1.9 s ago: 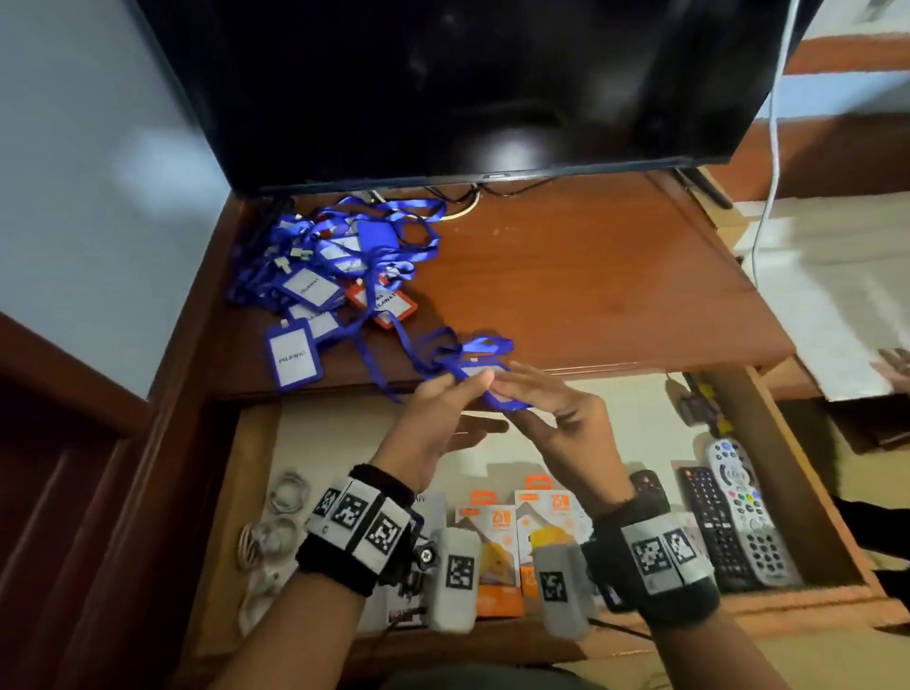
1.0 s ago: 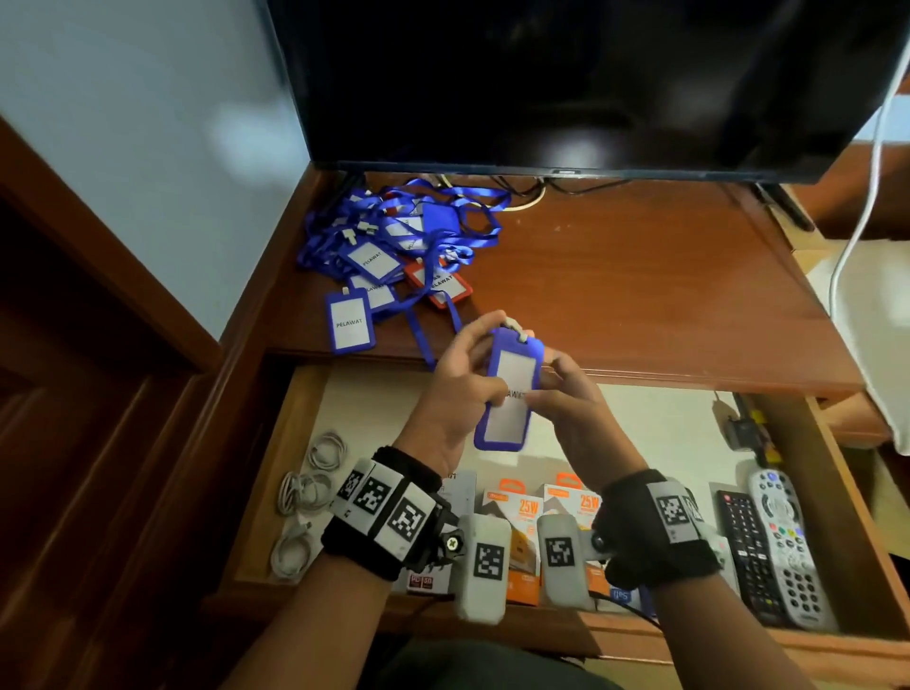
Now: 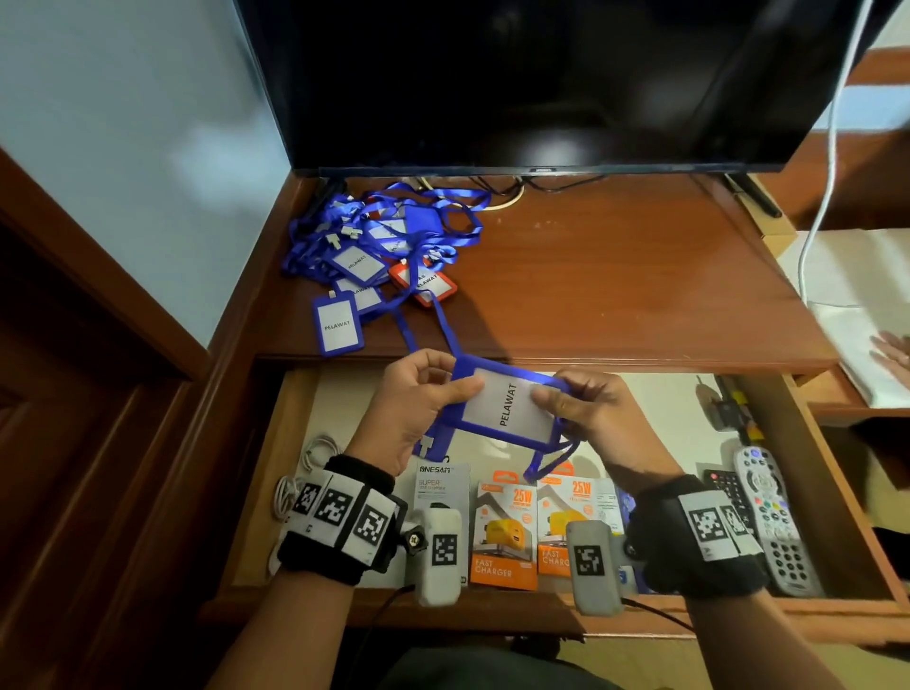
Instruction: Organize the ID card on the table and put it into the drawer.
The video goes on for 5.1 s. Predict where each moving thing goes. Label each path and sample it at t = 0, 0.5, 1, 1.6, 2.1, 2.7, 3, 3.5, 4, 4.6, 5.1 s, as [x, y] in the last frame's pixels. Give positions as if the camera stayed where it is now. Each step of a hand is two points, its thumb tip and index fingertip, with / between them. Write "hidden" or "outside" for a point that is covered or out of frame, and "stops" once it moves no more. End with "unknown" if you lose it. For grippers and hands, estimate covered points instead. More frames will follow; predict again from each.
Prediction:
blue ID card holder with lanyard: [503, 404] [518, 416] [472, 355] [493, 424] [495, 358] [433, 331] [484, 435] [486, 462] [429, 354] [369, 432] [384, 547]
left hand: [480, 381]/[465, 371] [491, 405]/[489, 394] [453, 366]/[457, 375] [470, 417]/[465, 423] [473, 363]/[478, 366] [413, 341]/[416, 347] [475, 417]/[460, 422] [453, 443]/[452, 444] [393, 367]/[407, 350] [344, 432]/[338, 420] [379, 516]/[384, 510]
right hand: [530, 385]/[536, 404] [540, 389]/[539, 406] [495, 415]/[520, 432] [485, 372]/[500, 382] [494, 402]/[499, 418] [447, 396]/[464, 430] [461, 411]/[486, 423] [470, 414]/[483, 422] [423, 406]/[411, 400] [445, 422]/[434, 430] [447, 429]/[464, 409]

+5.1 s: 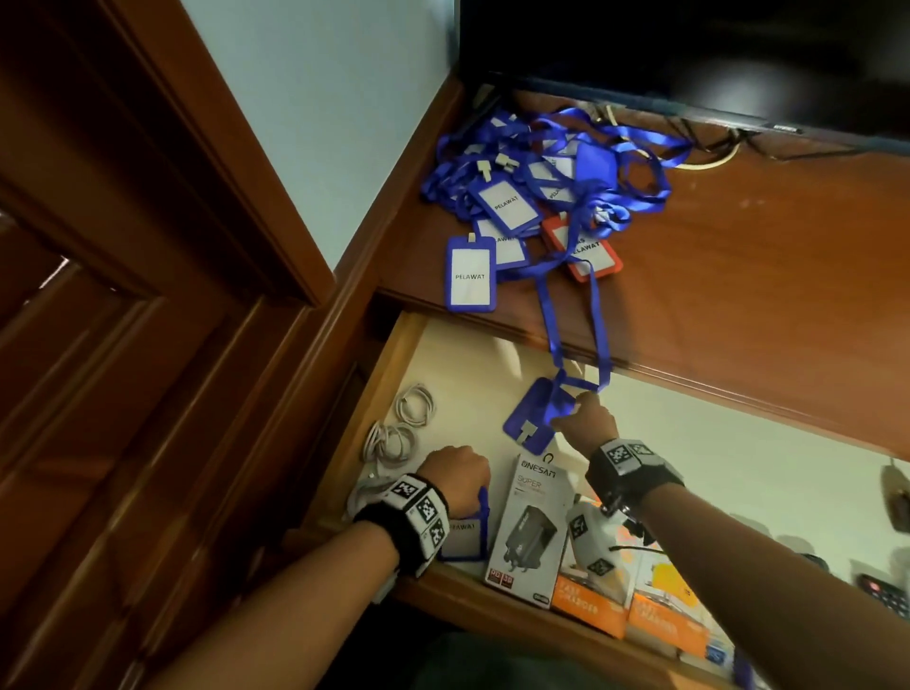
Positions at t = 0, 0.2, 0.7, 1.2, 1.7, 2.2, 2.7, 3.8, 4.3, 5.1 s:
blue ID card holder with lanyard: [464, 531] [479, 539] [503, 538] [512, 545] stops
blue ID card holder with lanyard: [537, 415] [538, 416] [530, 421] [538, 416] [588, 443] [712, 433] [804, 483] [841, 490] [700, 449] [716, 493]
left hand: [466, 499]/[471, 491] [484, 500]/[483, 494] [509, 501]/[509, 490] [523, 444]/[521, 436] [587, 439]/[612, 374] [675, 452]/[656, 426] [644, 387]/[646, 392] [566, 391]/[564, 381] [683, 452]/[688, 428] [683, 497]/[723, 430]
right hand: [557, 424]/[578, 405] [546, 425]/[582, 395] [536, 438]/[568, 395] [541, 418]/[557, 416] [592, 437]/[594, 423] [746, 431]/[780, 429] [842, 468]/[865, 439] [861, 498]/[859, 503] [695, 484]/[687, 475] [729, 461]/[691, 449]

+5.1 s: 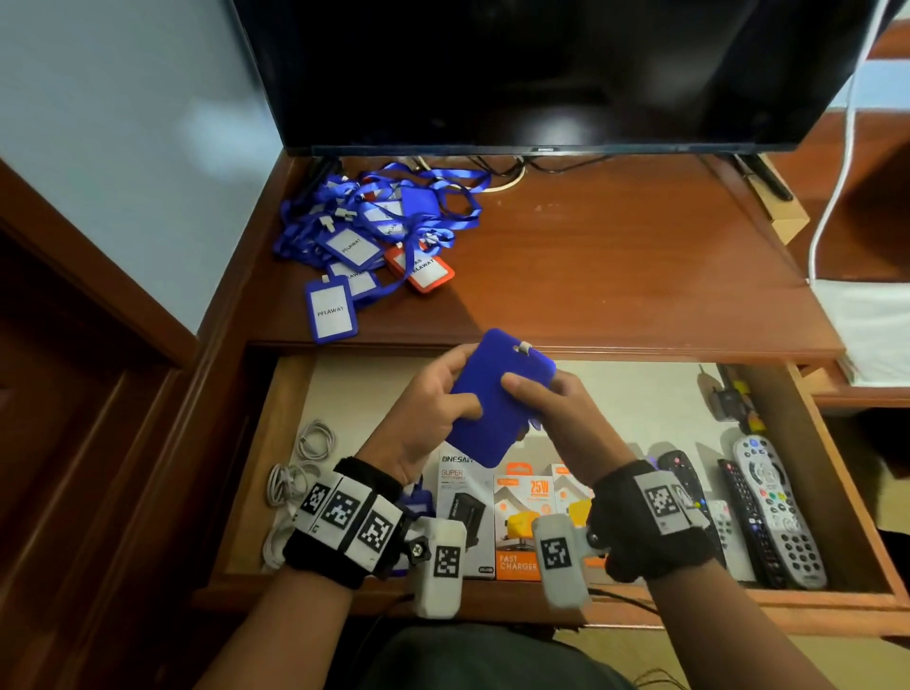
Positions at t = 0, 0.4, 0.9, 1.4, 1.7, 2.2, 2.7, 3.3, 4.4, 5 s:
blue ID card holder with lanyard: [495, 397] [466, 374] [432, 348] [437, 383] [419, 424] [450, 470] [455, 402] [468, 410] [467, 420] [480, 417]
left hand: [482, 412]/[504, 358] [458, 400]/[462, 333] [441, 379]/[426, 312] [441, 345]/[419, 337] [417, 391]/[430, 370] [477, 419]/[472, 417] [456, 362]/[455, 357] [423, 371]/[439, 365] [439, 416]/[440, 407] [483, 411]/[481, 403]
right hand: [502, 373]/[493, 380] [468, 395]/[460, 388] [454, 419]/[450, 414] [457, 409]/[450, 403] [482, 423]/[487, 422] [485, 430]/[474, 378] [454, 423]/[448, 410] [486, 433]/[481, 426] [496, 411]/[492, 420] [481, 410]/[482, 435]

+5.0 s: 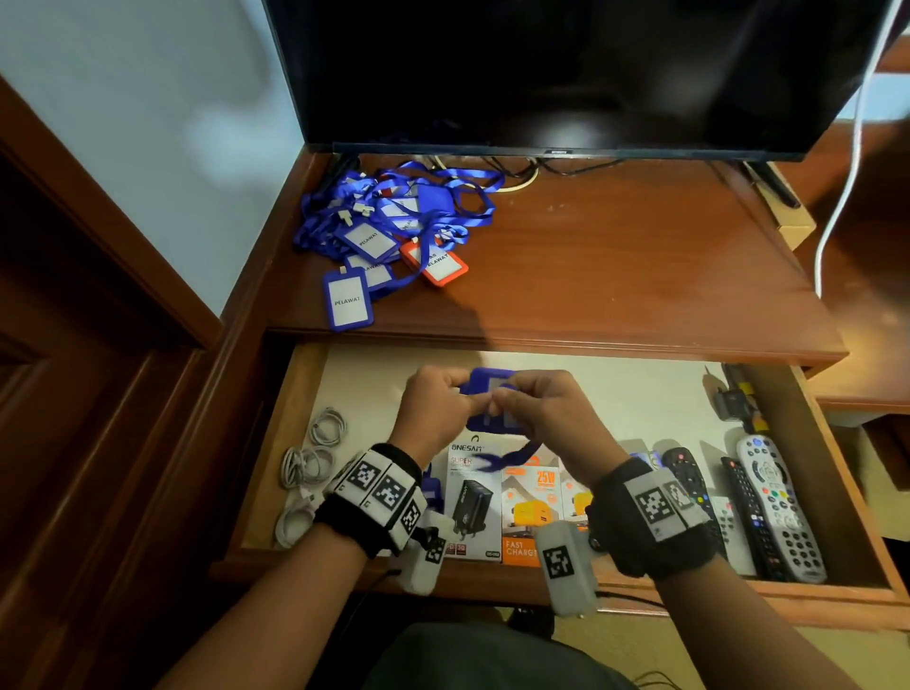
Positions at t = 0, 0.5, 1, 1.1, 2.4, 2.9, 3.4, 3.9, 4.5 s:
blue ID card holder with lanyard: [495, 401] [522, 473] [485, 331] [487, 347] [475, 404] [396, 419] [354, 493] [366, 518] [366, 523]
blue ID card holder with lanyard: [347, 300] [347, 300] [347, 300] [347, 300] [347, 300] [347, 300] [347, 300] [343, 292] [380, 339]
left hand: [497, 397]/[495, 389] [493, 438]/[501, 435] [451, 345]/[457, 335] [454, 355]/[458, 346] [442, 401]/[459, 377] [362, 411]/[376, 395] [347, 459]/[346, 467] [370, 484]/[374, 470] [373, 455]/[373, 421]
right hand: [496, 393]/[497, 417] [514, 402]/[531, 431] [475, 389]/[489, 426] [472, 402]/[478, 435] unknown

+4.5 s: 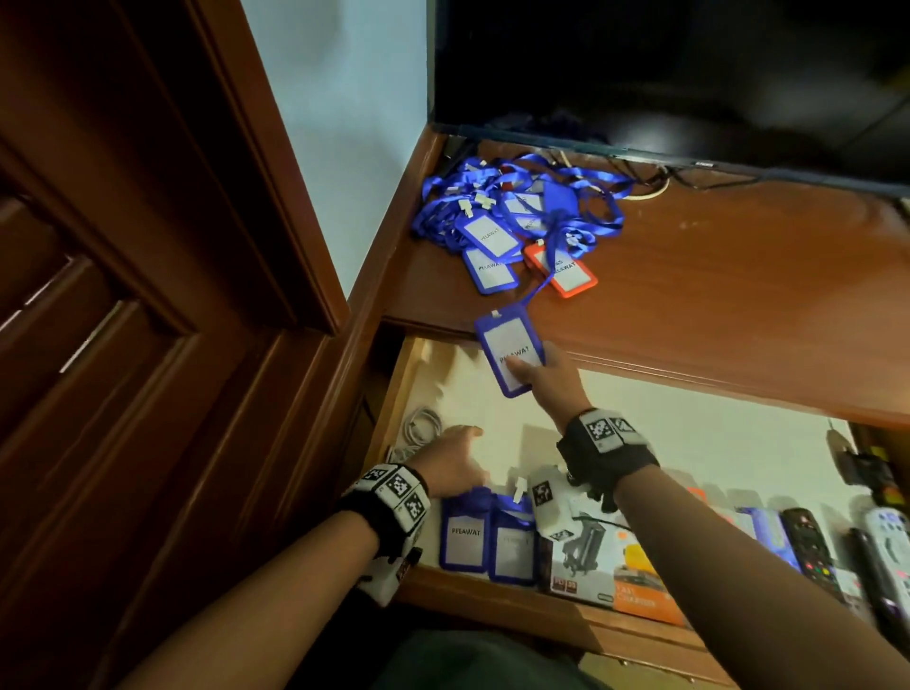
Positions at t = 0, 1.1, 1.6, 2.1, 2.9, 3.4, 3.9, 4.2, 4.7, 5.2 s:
blue ID card holder with lanyard: [512, 350] [874, 493] [731, 450] [703, 494] [690, 448] [716, 472] [716, 491] [709, 437] [685, 433] [673, 480]
left hand: [490, 473]/[483, 433] [556, 349]/[563, 342] [708, 425]/[704, 443] [699, 458]/[703, 431] [667, 420]/[658, 388] [678, 474]/[666, 423] [684, 499]/[684, 478] [665, 448]/[659, 441] [645, 441]/[636, 423] [653, 474]/[652, 460]
right hand: [507, 360]/[515, 355] [835, 494]/[842, 493] [740, 457]/[726, 448] [744, 436]/[720, 414] [711, 462]/[686, 463] [768, 461]/[734, 469] [746, 463]/[732, 472] [718, 454]/[716, 483] [676, 476]/[678, 507] [676, 452]/[690, 488]

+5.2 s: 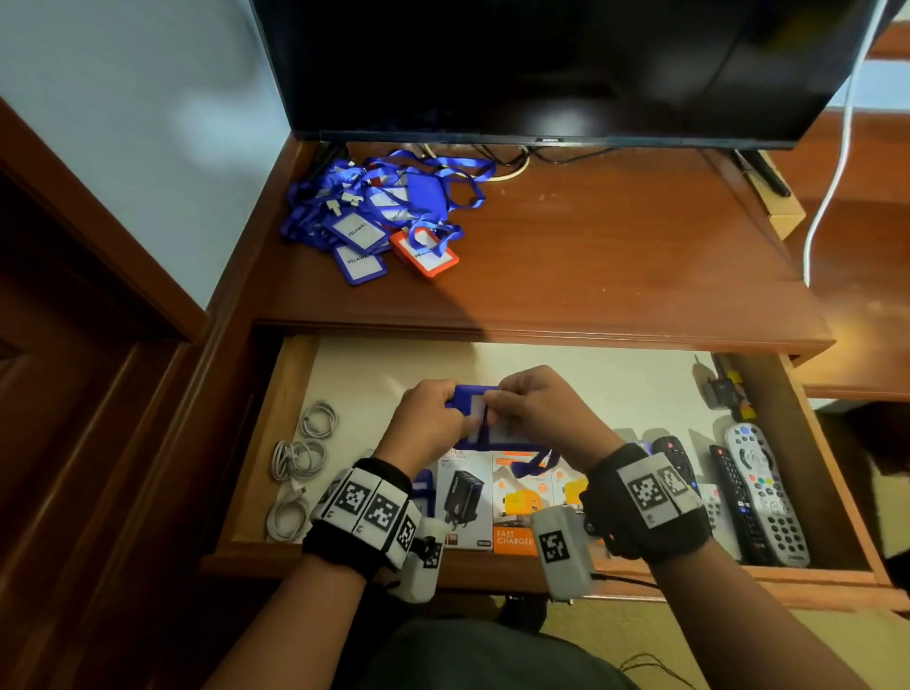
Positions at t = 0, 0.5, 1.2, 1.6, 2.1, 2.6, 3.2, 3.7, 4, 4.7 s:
blue ID card holder with lanyard: [486, 418] [520, 460] [475, 351] [468, 367] [478, 441] [491, 450] [487, 366] [371, 396] [345, 424] [363, 470]
left hand: [477, 417]/[478, 406] [484, 444]/[498, 429] [454, 371]/[460, 360] [454, 382]/[449, 377] [451, 429]/[469, 420] [456, 426]/[474, 420] [445, 375]/[458, 353] [347, 392]/[356, 384] [331, 411]/[336, 414] [360, 457]/[374, 454]
right hand: [486, 393]/[495, 421] [509, 393]/[525, 428] [486, 398]/[495, 428] [470, 404]/[467, 425] [470, 407]/[477, 431] [488, 398]/[508, 429] [473, 381]/[478, 388] [435, 305]/[434, 302] [412, 273]/[461, 256] [423, 277]/[446, 257]

